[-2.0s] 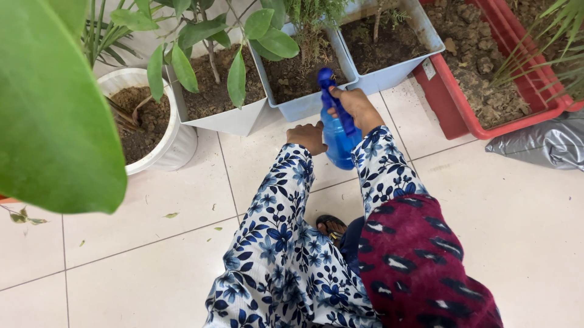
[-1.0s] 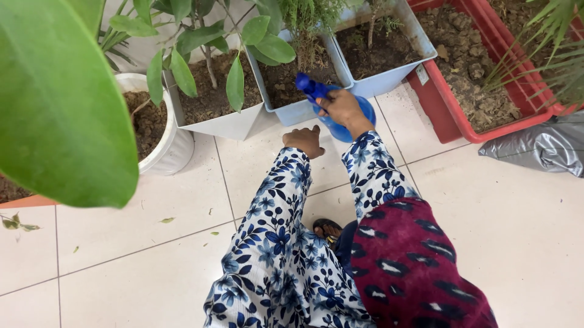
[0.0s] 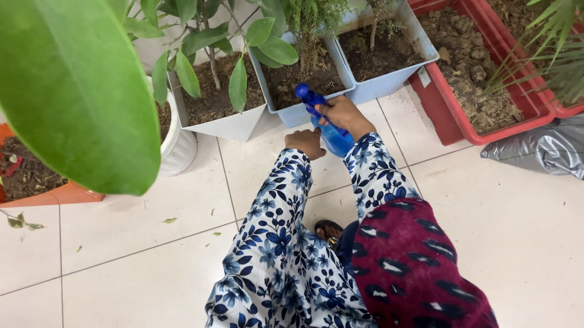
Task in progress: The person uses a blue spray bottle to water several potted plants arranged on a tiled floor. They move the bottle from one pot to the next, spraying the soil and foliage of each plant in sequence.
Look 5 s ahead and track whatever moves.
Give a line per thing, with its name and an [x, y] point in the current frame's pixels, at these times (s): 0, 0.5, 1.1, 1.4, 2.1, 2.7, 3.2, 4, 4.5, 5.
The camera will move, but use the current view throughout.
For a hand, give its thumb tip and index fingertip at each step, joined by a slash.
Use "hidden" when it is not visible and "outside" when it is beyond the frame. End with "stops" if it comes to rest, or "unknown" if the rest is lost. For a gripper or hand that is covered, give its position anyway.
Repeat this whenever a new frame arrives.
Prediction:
blue spray bottle: [330, 127] [330, 131] [334, 119] [341, 125] [341, 127] [341, 125] [345, 132] [332, 136] [331, 132] [337, 141]
right hand: [316, 107]/[316, 113] [315, 115]/[319, 120] [339, 85]/[335, 95] [339, 90]/[337, 101] [337, 91]/[335, 103] [337, 90]/[336, 102] [347, 93]/[343, 104] [318, 106]/[320, 115] [317, 106]/[320, 117] [325, 106]/[325, 117]

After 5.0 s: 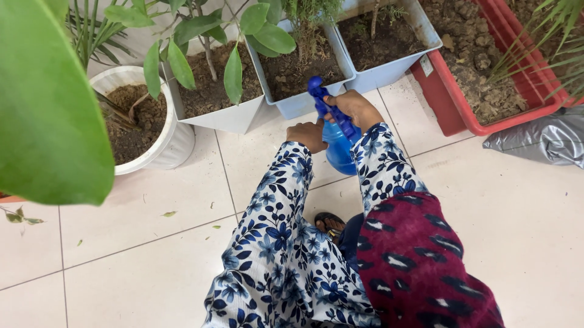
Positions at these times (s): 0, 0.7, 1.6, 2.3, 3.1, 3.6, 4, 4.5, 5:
blue spray bottle: [338, 133] [371, 112] [382, 103] [382, 99] [388, 104] [395, 88] [396, 81] [399, 82] [402, 88]
left hand: [327, 148]/[319, 119] [383, 98]/[368, 90] [395, 66]/[386, 83] [406, 56]/[396, 64] [401, 72]/[382, 78] [422, 52]/[397, 56] [417, 49]/[395, 56] [411, 53]/[391, 56] [416, 55]/[396, 60]
right hand: [325, 98]/[326, 109] [379, 68]/[376, 84] [385, 64]/[378, 83] [381, 52]/[381, 73] [390, 66]/[386, 84] [409, 44]/[395, 64] [405, 46]/[397, 62] [401, 49]/[392, 63] [407, 44]/[400, 69]

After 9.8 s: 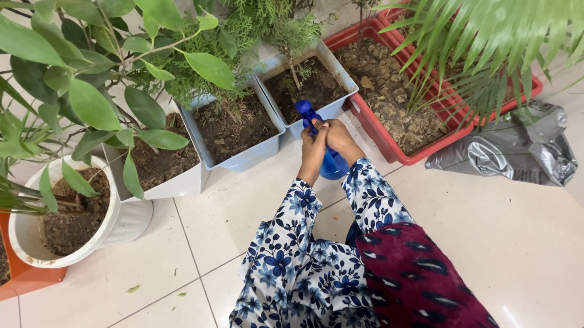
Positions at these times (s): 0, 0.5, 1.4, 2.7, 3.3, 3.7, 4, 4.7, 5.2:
blue spray bottle: [327, 149] [327, 148] [327, 150] [327, 150] [328, 149] [325, 150] [323, 147] [321, 143] [325, 131]
left hand: [325, 125]/[311, 127] [324, 124]/[312, 128] [324, 125]/[313, 128] [324, 124]/[313, 126] [327, 123]/[316, 124] [329, 127]/[312, 128] [327, 127]/[312, 127] [327, 127]/[311, 125] [332, 122]/[320, 116]
right hand: [316, 121]/[317, 133] [313, 120]/[318, 132] [315, 122]/[317, 132] [316, 120]/[318, 133] [316, 120]/[317, 133] [319, 120]/[319, 131] [318, 118]/[319, 131] [317, 119]/[318, 129] [325, 108]/[322, 116]

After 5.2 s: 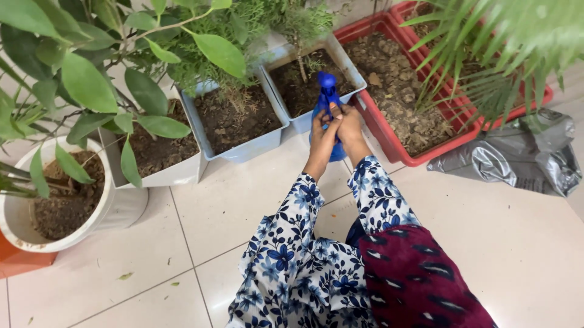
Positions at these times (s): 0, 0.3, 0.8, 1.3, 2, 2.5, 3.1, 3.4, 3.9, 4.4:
blue spray bottle: [330, 126] [329, 131] [335, 132] [334, 136] stops
left hand: [338, 117]/[325, 111] [338, 118]/[328, 121] [340, 122]/[327, 122] [340, 122]/[330, 125] [339, 123]/[330, 126] unknown
right hand: [331, 103]/[328, 111] [331, 103]/[329, 117] [334, 103]/[332, 114] [333, 104]/[332, 119] [331, 105]/[332, 121] stops

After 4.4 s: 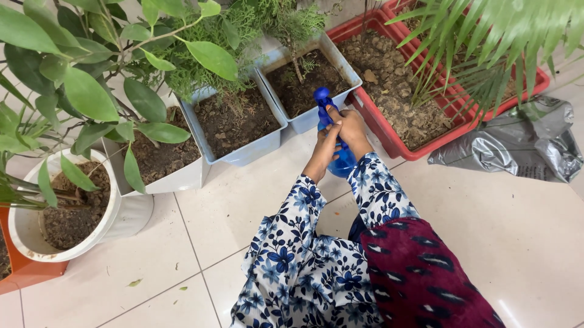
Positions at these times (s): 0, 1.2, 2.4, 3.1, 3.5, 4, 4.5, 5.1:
blue spray bottle: [335, 139] [323, 136] [303, 136] [332, 133] [341, 139] [336, 130] [341, 149] [355, 147]
left hand: [339, 123]/[332, 129] [331, 120]/[314, 121] [307, 119]/[313, 121] [302, 134]/[291, 135] [323, 138]/[321, 145] [332, 136]/[333, 141] [321, 137]/[324, 138] [349, 144]/[345, 144]
right hand: [328, 107]/[333, 124] [317, 109]/[319, 122] [326, 92]/[316, 108] [360, 87]/[350, 99] [344, 95]/[338, 107] [349, 96]/[342, 105] [355, 106]/[348, 111] [365, 110]/[358, 112]

